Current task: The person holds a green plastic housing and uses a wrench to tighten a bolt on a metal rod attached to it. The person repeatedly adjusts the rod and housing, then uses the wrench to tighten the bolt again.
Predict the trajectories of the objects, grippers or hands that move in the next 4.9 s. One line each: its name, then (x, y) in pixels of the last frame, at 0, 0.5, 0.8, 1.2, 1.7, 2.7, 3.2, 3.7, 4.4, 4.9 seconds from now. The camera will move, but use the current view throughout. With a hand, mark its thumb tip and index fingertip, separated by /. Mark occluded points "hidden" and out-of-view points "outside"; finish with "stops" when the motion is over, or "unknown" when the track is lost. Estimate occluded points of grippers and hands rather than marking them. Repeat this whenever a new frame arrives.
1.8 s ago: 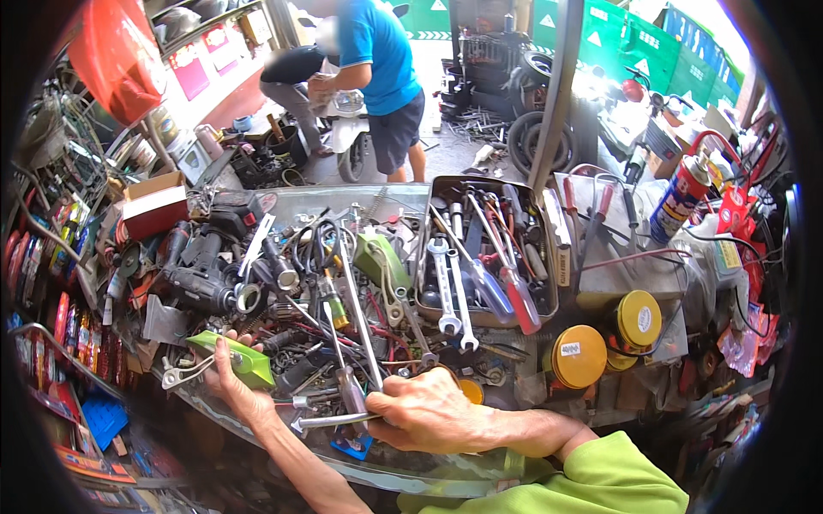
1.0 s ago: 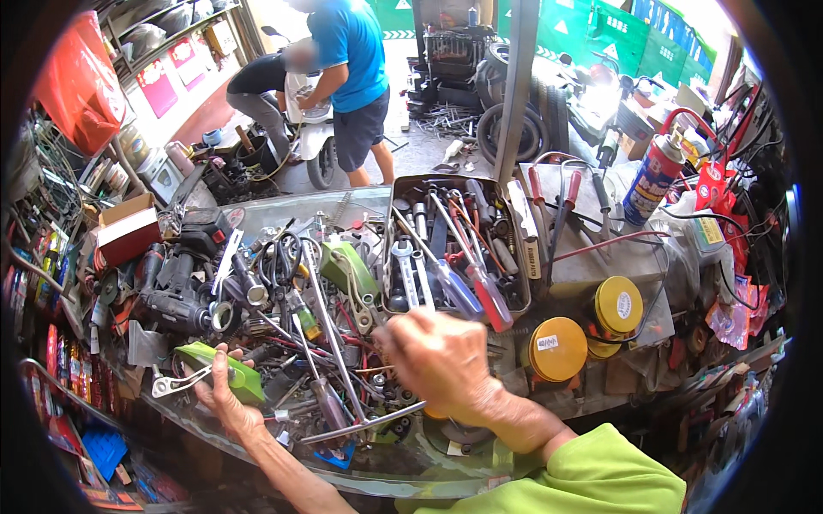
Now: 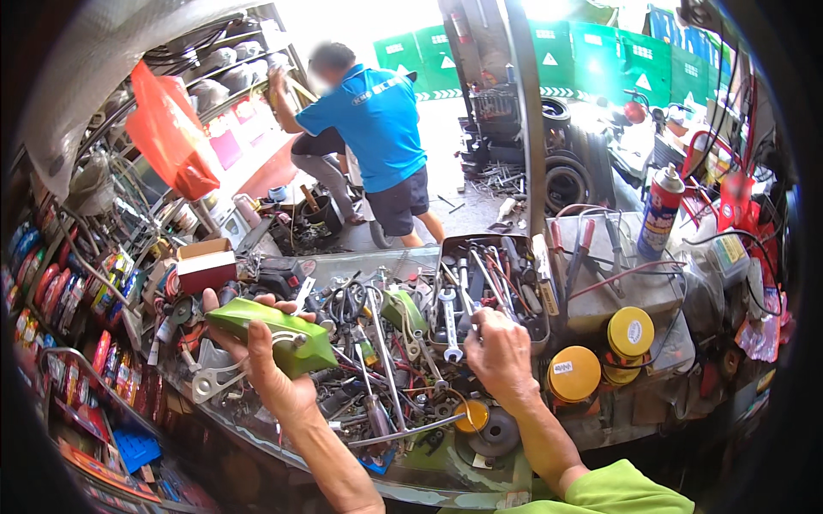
green mirror housing with metal arm: (273, 337) (253, 338) (252, 333) (262, 330) (281, 321) (309, 317) (312, 331) (316, 316) (338, 311) (327, 318)
silver combination wrench: (472, 315) (367, 271) (317, 335) (335, 329) (349, 329) (371, 315) (380, 320) (383, 324) (349, 356) (317, 366)
left hand: (258, 325)/(215, 295) (220, 314)/(214, 304) (258, 303)/(217, 305) (302, 303)/(225, 306) (317, 323)/(235, 306) (397, 315)/(265, 274) (371, 309)/(307, 315) (331, 291)/(306, 301) (265, 301)/(288, 293) (269, 316)/(277, 307)
right hand: (473, 333)/(476, 323) (423, 305)/(409, 278) (394, 370)/(369, 336) (400, 381)/(373, 328) (388, 382)/(377, 337) (400, 365)/(390, 319) (399, 361)/(397, 335) (386, 366)/(393, 341) (371, 370)/(375, 417) (352, 383)/(372, 426)

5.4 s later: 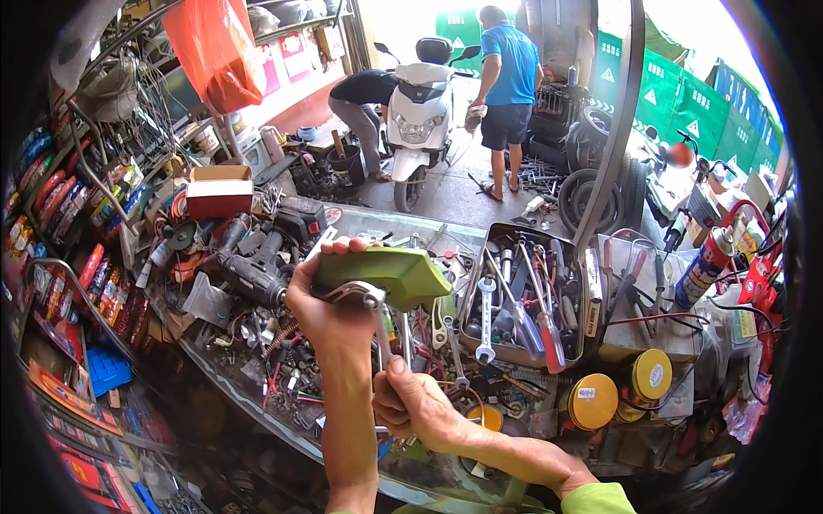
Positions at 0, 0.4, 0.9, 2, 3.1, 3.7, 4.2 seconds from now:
green mirror housing with metal arm: (382, 275) (404, 243) (394, 265) (402, 275) (394, 242) (410, 242) (418, 237)
silver combination wrench: (383, 344) (450, 303) (439, 316) (454, 330) (464, 289) stops
left hand: (312, 258)/(325, 246) (382, 273)/(383, 210) (333, 305)/(363, 226) (350, 274)/(396, 272) (404, 242)/(409, 216) (441, 267)/(413, 212) (431, 260)/(417, 211)
right hand: (397, 355)/(404, 407) (456, 315)/(442, 368) (441, 325)/(455, 345) (441, 335)/(483, 350) (478, 303)/(473, 354) stops

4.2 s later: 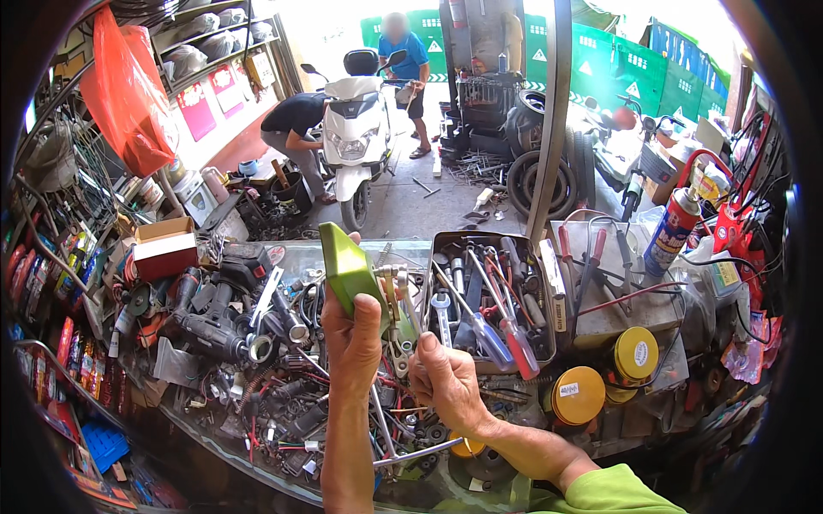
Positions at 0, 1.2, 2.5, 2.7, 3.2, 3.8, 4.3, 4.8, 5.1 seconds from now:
green mirror housing with metal arm: (350, 275) (362, 283) (363, 293) (367, 289) (377, 288) (377, 288) (354, 279) (363, 274) (358, 266)
silver combination wrench: (413, 316) (418, 323) (419, 363) (418, 365) (421, 363) (422, 359) (408, 348) (408, 335) (411, 317)
left hand: (363, 302)/(347, 245) (387, 301)/(369, 288) (430, 304)/(407, 311) (426, 307)/(404, 298) (433, 311)/(408, 291) (432, 311)/(410, 294) (413, 297)/(400, 296) (409, 290)/(398, 291) (389, 283)/(399, 295)
right hand: (431, 333)/(432, 382) (423, 347)/(420, 373) (385, 386)/(397, 309) (384, 394)/(392, 310) (393, 382)/(396, 322) (397, 378)/(397, 325) (385, 381)/(395, 318) (397, 365)/(388, 396) (407, 357)/(400, 391)

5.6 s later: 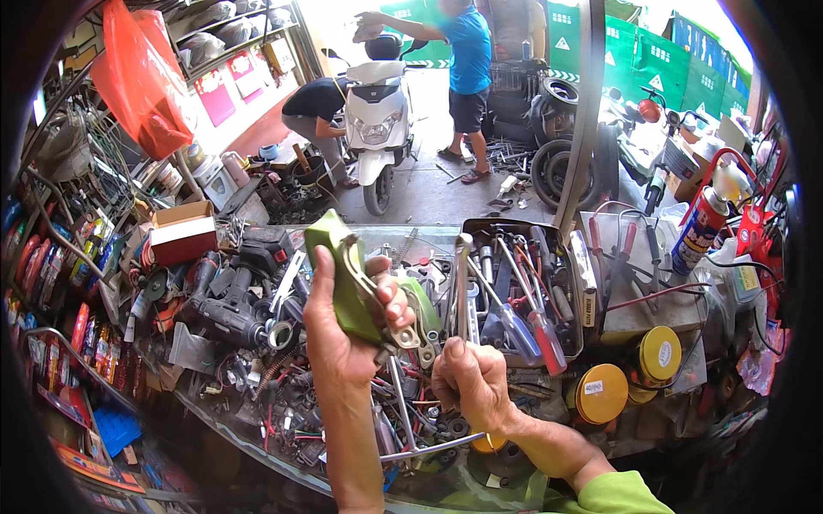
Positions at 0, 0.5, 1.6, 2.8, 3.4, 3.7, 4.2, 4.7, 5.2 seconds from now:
green mirror housing with metal arm: (347, 280) (352, 269) (366, 260) (375, 266) (446, 252) (433, 247) (410, 259) (397, 263) (395, 262)
silver combination wrench: (460, 298) (440, 300) (429, 325) (446, 315) (487, 273) (480, 286) (463, 306) (460, 317) (458, 313)
left hand: (314, 252)/(386, 262) (351, 258)/(396, 268) (434, 294)/(415, 276) (432, 286)/(422, 264) (495, 290)/(483, 286) (444, 279)/(464, 288) (458, 269)/(447, 294) (460, 273)/(447, 283) (438, 270)/(434, 274)
right hand: (456, 337)/(456, 384) (453, 340)/(445, 376) (416, 361)/(426, 355) (445, 331)/(458, 308) (479, 311)/(464, 324) (466, 317)/(457, 304) (448, 322)/(455, 317) (440, 327)/(451, 313) (436, 330)/(454, 323)

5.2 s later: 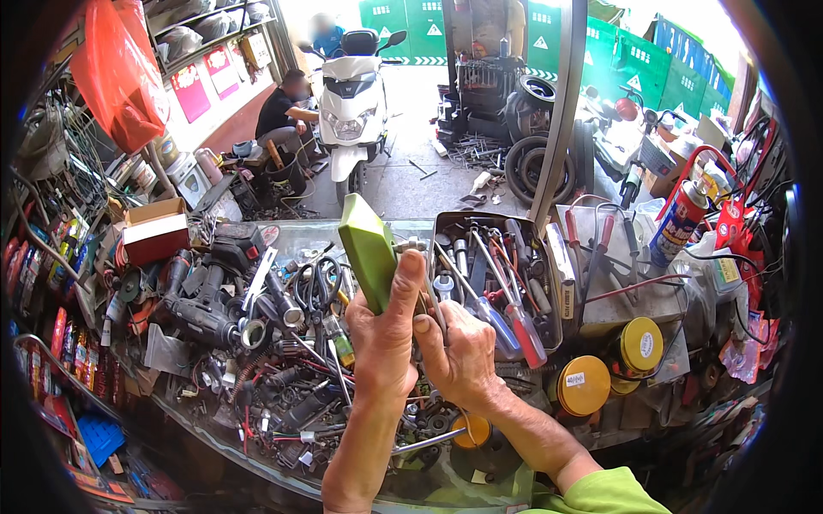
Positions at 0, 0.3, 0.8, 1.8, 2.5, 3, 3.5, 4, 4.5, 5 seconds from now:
green mirror housing with metal arm: (369, 254) (363, 257) (361, 257) (350, 264) (310, 268) (245, 294) (185, 325) (178, 329) (165, 336) (191, 316)
silver combination wrench: (435, 307) (430, 311) (431, 314) (415, 288) (450, 265) (458, 258) (444, 278) (447, 291) stops
left hand: (414, 262)/(409, 267) (411, 255)/(406, 274) (423, 262)/(404, 264) (357, 250)/(375, 264) (321, 247)/(335, 251) (216, 269)/(259, 252) (136, 312)/(211, 269) (140, 326)/(212, 278) (131, 336)/(194, 283) (165, 319)/(237, 273)
right hand: (412, 324)/(431, 317) (405, 326)/(430, 323) (402, 337)/(427, 315) (422, 323)/(421, 318) (448, 305)/(448, 293) (461, 297)/(456, 275) (454, 314)/(452, 298) (445, 317)/(452, 314) (435, 314)/(449, 311) (436, 310)/(450, 310)

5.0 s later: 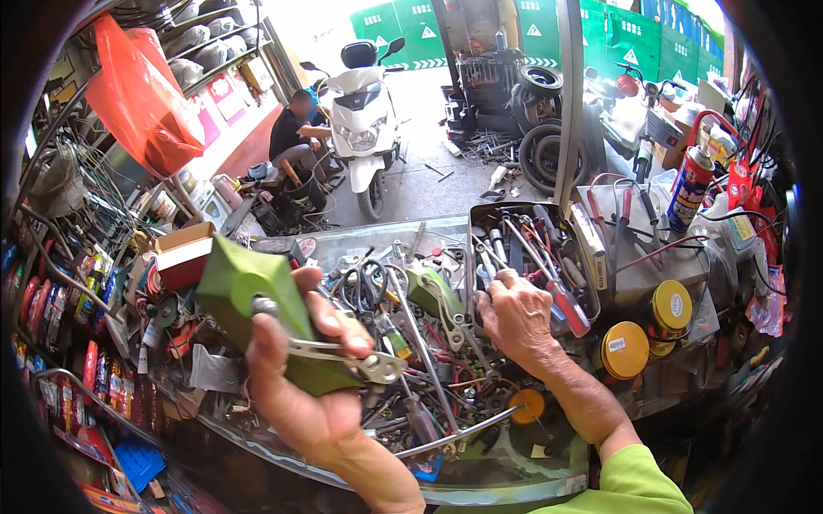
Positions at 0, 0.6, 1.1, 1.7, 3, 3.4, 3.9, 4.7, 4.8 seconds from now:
green mirror housing with metal arm: (267, 316) (344, 282) (270, 317) (206, 371) (277, 343) (346, 366) (368, 370) stops
left hand: (244, 320)/(307, 272) (352, 287)/(414, 263) (247, 306)/(308, 269) (154, 371)/(215, 308) (280, 337)/(297, 306) (328, 357)/(372, 339) (343, 362)/(398, 349) (330, 368)/(392, 351) (326, 371)/(388, 353)
right hand: (482, 297)/(494, 296) (489, 296)/(501, 296) (483, 294)/(497, 295) (484, 296)/(497, 290) (475, 361)/(474, 351) (456, 350)/(454, 326) (443, 380)/(439, 355) (440, 364)/(449, 356) (443, 361)/(451, 353)

